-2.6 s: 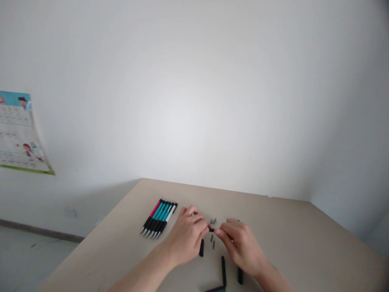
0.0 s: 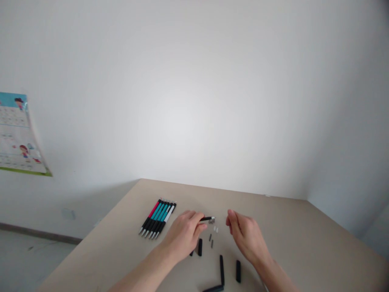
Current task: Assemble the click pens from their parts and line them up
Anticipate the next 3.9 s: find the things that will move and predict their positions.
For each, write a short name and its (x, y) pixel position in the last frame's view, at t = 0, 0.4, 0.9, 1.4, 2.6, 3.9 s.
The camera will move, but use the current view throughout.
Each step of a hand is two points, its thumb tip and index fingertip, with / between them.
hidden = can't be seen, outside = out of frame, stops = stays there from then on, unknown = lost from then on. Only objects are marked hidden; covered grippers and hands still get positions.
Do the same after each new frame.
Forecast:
pink click pen body: (201, 220) (202, 220) (194, 225) (196, 227) (200, 226) (202, 229)
black rubber grip sleeve: hidden hidden (227, 231) (225, 230) (218, 225) (216, 225)
left hand: (202, 223)/(205, 225) (201, 221)/(200, 229) (197, 227)/(191, 233) (196, 229)/(193, 236) (200, 225)/(198, 235) (200, 231)/(211, 229)
right hand: (229, 211)/(228, 228) (223, 217)/(224, 231) (215, 227)/(222, 237) (216, 227)/(225, 236) (218, 226)/(211, 225) (217, 228)/(212, 225)

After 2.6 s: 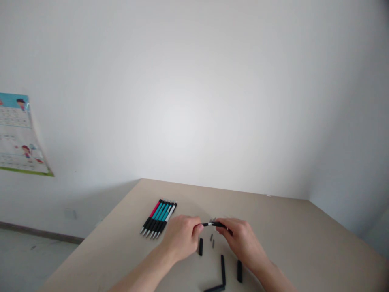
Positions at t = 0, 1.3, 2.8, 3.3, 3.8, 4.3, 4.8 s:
black rubber grip sleeve: (219, 225) (217, 224) (218, 223) (210, 227) stops
left hand: (201, 224)/(198, 234) (201, 231)/(211, 229) (201, 229)/(210, 229) (204, 231)/(212, 227) (209, 233)/(208, 230) (209, 231)/(209, 234) (205, 229)/(206, 236)
right hand: (219, 226)/(212, 225) (218, 227)/(213, 225) (217, 223)/(215, 223) (212, 225)/(210, 226) (217, 225)/(215, 226) (213, 229)/(210, 230) (214, 228)/(212, 233)

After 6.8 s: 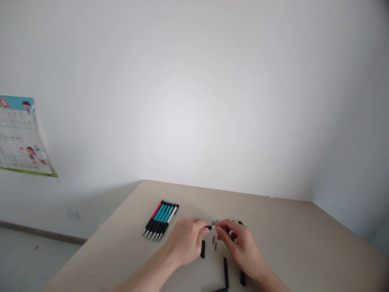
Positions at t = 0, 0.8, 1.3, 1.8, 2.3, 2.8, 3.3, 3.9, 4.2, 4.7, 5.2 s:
silver pen tip cone: hidden hidden (217, 221) (218, 218) (218, 223) (217, 226) (217, 228) (218, 230) (220, 232) (222, 230) (223, 230)
left hand: (204, 228)/(204, 236) (200, 228)/(205, 228) (199, 227)/(205, 227) (201, 229)/(207, 229) (203, 229)/(211, 228) (204, 227)/(209, 229) (204, 229)/(210, 232) (204, 228)/(207, 231) (205, 231)/(206, 236) stops
right hand: (218, 227)/(215, 233) (236, 224)/(233, 228) (222, 223)/(214, 223) (221, 218)/(218, 221) (217, 223)/(213, 225) (218, 223)/(220, 235) (218, 228)/(218, 237) (220, 229)/(225, 243) (223, 230)/(227, 244) stops

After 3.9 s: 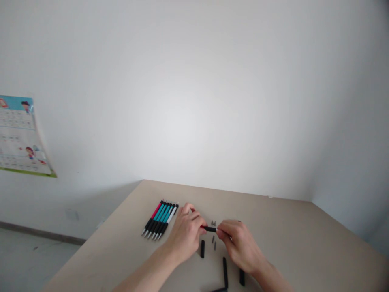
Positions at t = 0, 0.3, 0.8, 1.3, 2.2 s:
black rubber grip sleeve: (210, 230) (211, 231) (213, 229) (214, 229) (208, 238)
left hand: (204, 228)/(207, 231) (204, 231)/(206, 236) (202, 228)/(206, 233) (202, 227)/(206, 235) (199, 207)/(194, 199)
right hand: (220, 229)/(224, 243) (222, 230)/(226, 243) (224, 229)/(227, 243) (225, 229)/(228, 243) (211, 248)/(214, 267)

